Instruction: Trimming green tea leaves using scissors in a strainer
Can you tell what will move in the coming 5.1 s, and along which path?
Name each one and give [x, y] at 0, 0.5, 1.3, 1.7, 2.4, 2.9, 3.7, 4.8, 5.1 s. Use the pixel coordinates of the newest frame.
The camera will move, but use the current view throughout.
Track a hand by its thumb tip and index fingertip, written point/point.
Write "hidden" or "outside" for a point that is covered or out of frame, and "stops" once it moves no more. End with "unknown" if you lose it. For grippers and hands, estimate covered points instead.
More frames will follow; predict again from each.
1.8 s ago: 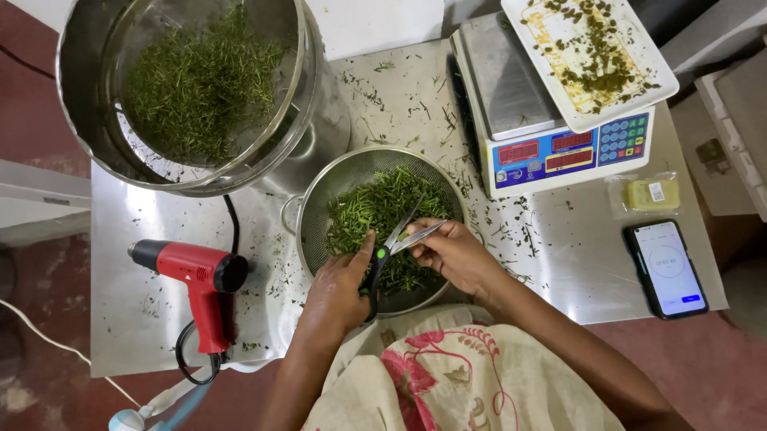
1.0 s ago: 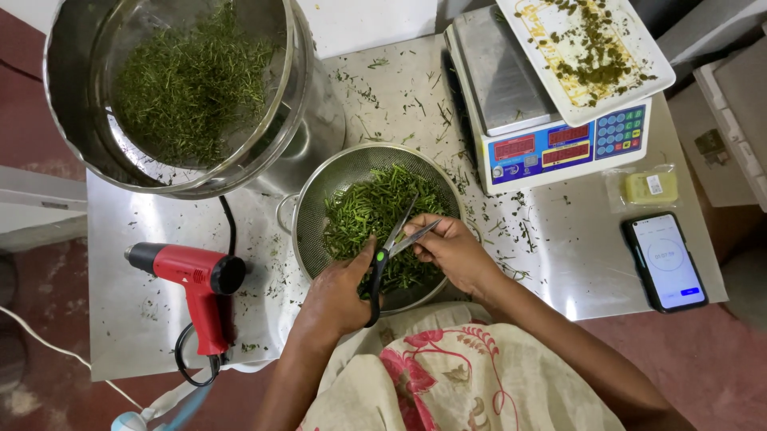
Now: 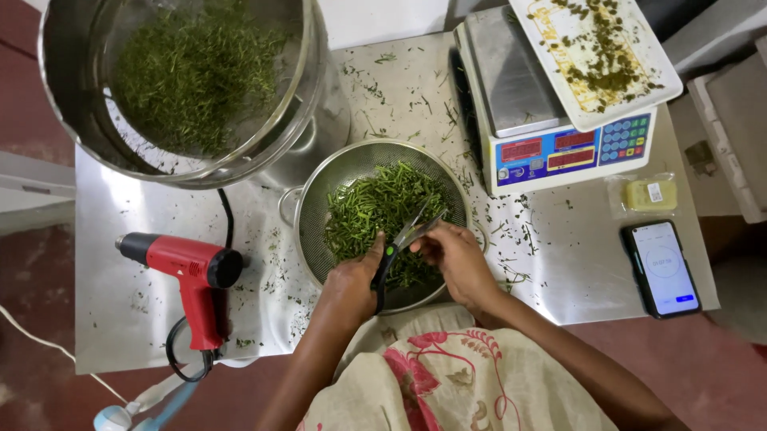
black scissors with green pivot: [391, 251] [390, 254] [341, 245] [327, 253] [361, 236] [370, 242] [373, 237] stops
left hand: [377, 287]/[382, 234] [390, 287]/[392, 245] [352, 281]/[346, 234] [340, 284]/[328, 240] [378, 278]/[354, 219] [382, 284]/[362, 223] [379, 277]/[362, 217] [378, 281]/[374, 224] [381, 284]/[375, 227]
right hand: [426, 228]/[416, 230] [416, 222]/[408, 225] [365, 220]/[360, 219] [357, 218]/[361, 214] [393, 213]/[392, 204] [382, 218]/[383, 212] [386, 216]/[391, 206] [383, 222]/[390, 207] [387, 223]/[395, 206]

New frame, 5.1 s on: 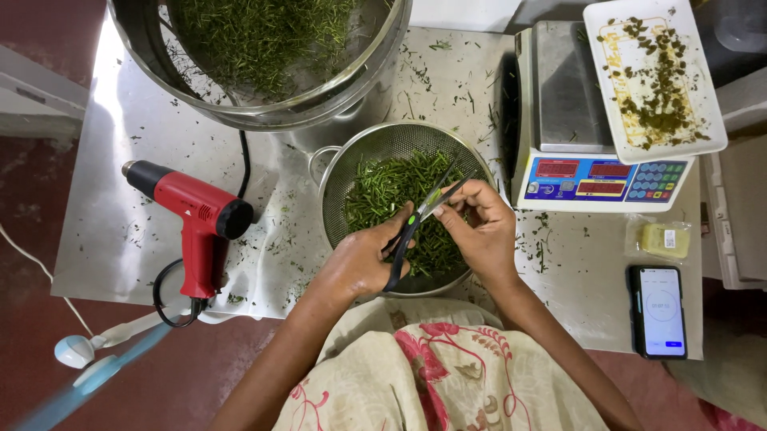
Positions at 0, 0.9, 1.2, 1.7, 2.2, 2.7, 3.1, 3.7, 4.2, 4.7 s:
black scissors with green pivot: [412, 220] [420, 237] [423, 242] [423, 242] [421, 242] [399, 239] [349, 236] [330, 235] [336, 234] [337, 231]
left hand: [409, 267]/[412, 210] [414, 284]/[441, 245] [420, 287]/[447, 243] [417, 287]/[443, 250] [420, 286]/[432, 273] [400, 283]/[424, 251] [359, 266]/[361, 244] [343, 258]/[345, 235] [344, 264]/[343, 236] [345, 265]/[343, 236]
right hand: [433, 207]/[445, 192] [447, 211]/[425, 191] [440, 213]/[426, 207] [436, 215]/[427, 211] [437, 212]/[426, 208] [427, 210]/[421, 206] [410, 207]/[406, 192] [371, 226]/[365, 213] [418, 169]/[404, 158] [402, 172]/[391, 173]

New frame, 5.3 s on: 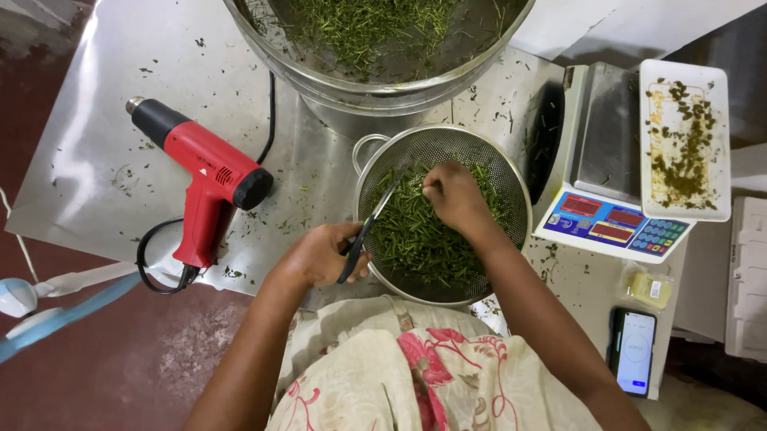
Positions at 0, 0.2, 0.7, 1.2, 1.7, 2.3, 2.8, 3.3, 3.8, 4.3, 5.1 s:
black scissors with green pivot: [367, 225] [372, 227] [418, 231] [426, 232] [428, 234] [426, 229] [428, 233] [438, 240] [383, 214] [380, 209] [376, 207]
small green tea leaf piece: hidden [425, 183] [455, 210] [457, 214] [462, 217] [468, 219] [470, 221] [463, 225] hidden hidden hidden
left hand: [376, 263]/[368, 228] [382, 268]/[370, 226] [403, 277]/[410, 199] [407, 274]/[418, 205] [417, 283]/[424, 215] [389, 265]/[423, 201] [387, 267]/[427, 211] [428, 279]/[434, 254] [387, 262]/[380, 213] [382, 247]/[378, 205] [377, 244]/[374, 203]
right hand: [429, 193]/[428, 189] [435, 197]/[429, 178] [465, 207]/[467, 202] [460, 217]/[468, 208] [463, 219]/[472, 212] [472, 220]/[474, 215] [475, 227]/[476, 219] [464, 227]/[472, 219] [426, 214]/[422, 205] [450, 202]/[436, 199] [438, 229]/[441, 221]

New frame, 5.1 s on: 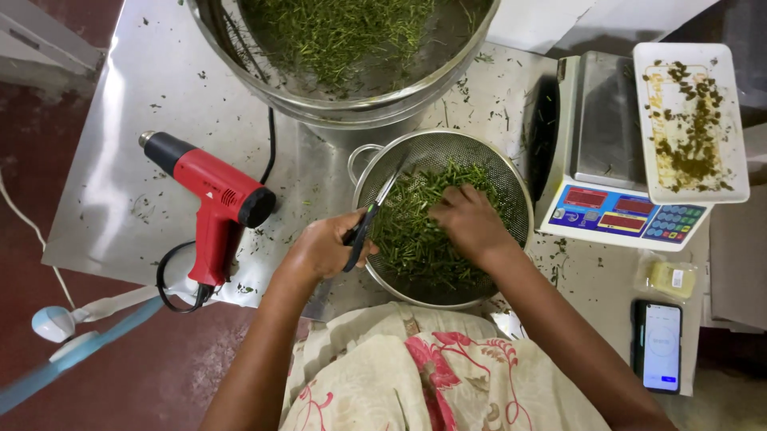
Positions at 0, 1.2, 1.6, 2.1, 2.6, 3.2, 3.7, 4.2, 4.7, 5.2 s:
black scissors with green pivot: [370, 212] [369, 212] [369, 211] [370, 212] [421, 221] [438, 230] [439, 228] [443, 230] [451, 231] [432, 243]
left hand: [373, 248]/[369, 209] [372, 246]/[370, 211] [371, 245]/[370, 211] [376, 244]/[371, 209] [413, 266]/[417, 210] [421, 270]/[430, 206] [426, 266]/[435, 209] [429, 265]/[442, 212] [435, 267]/[448, 220] [431, 284]/[440, 240]
right hand: [436, 229]/[438, 221] [428, 252]/[430, 247] [437, 245]/[439, 250] [398, 222]/[395, 215] [470, 218]/[468, 202] [466, 220]/[470, 210] [467, 217]/[474, 209] [469, 218]/[474, 213] [462, 226]/[472, 224] [478, 217]/[473, 209]

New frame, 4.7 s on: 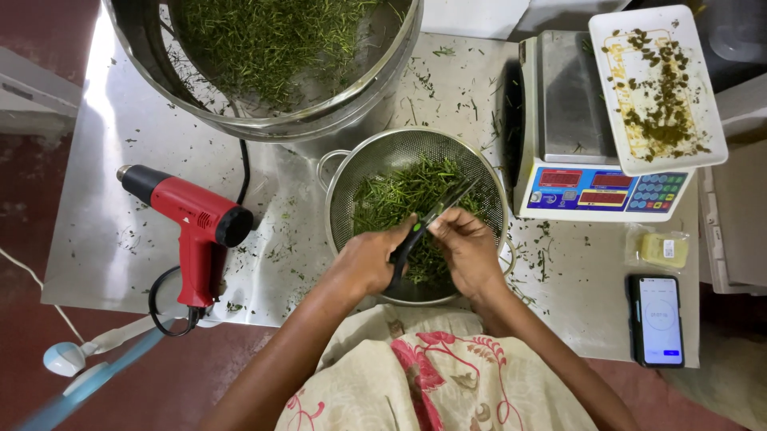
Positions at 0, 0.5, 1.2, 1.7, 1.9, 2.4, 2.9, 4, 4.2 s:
black scissors with green pivot: [417, 229] [397, 243] [346, 238] [372, 249] [364, 250] [296, 309] [295, 336] [283, 294] [294, 284]
small green tea leaf piece: [433, 218] [433, 212] [400, 234] hidden hidden hidden hidden hidden hidden
left hand: [404, 266]/[414, 218] [399, 284]/[407, 239] [358, 271]/[348, 217] [372, 274]/[374, 213] [369, 288]/[364, 232] [308, 335]/[308, 293] [297, 367]/[305, 339] [299, 334]/[292, 288] [306, 322]/[299, 275]
right hand: [427, 223]/[436, 219] [441, 212]/[436, 205] [397, 241]/[394, 226] [376, 272]/[383, 260] [367, 283]/[371, 265] [372, 206]/[366, 189] [411, 176]/[405, 172] [375, 223]/[371, 211] [388, 225]/[379, 205]

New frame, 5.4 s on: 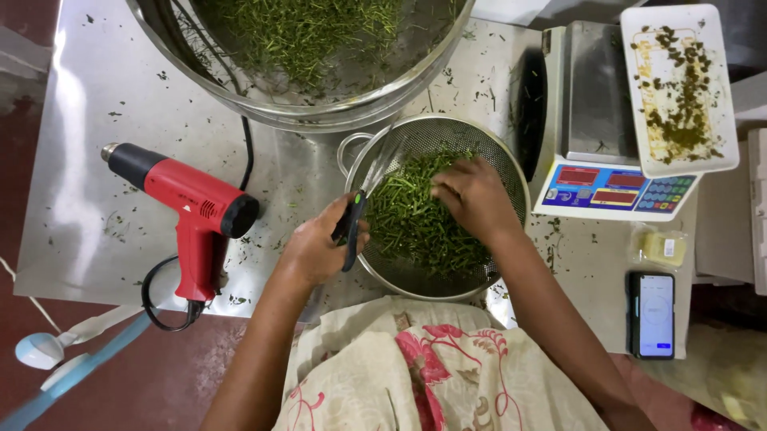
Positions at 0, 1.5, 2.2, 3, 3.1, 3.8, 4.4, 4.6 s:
black scissors with green pivot: [358, 200] [378, 210] [416, 231] [418, 231] [418, 232] [421, 232] [424, 234] [416, 241]
left hand: [371, 237]/[360, 192] [384, 254]/[368, 205] [407, 277]/[403, 210] [410, 272]/[406, 206] [408, 271]/[407, 207] [410, 272]/[418, 217] [416, 277]/[425, 227] [417, 290]/[424, 257]
right hand: [432, 191]/[429, 185] [442, 206]/[440, 194] [453, 211]/[458, 203] [451, 214]/[458, 208] [451, 214]/[458, 207] [451, 213]/[458, 210] [455, 213]/[464, 209] [450, 210]/[458, 202]

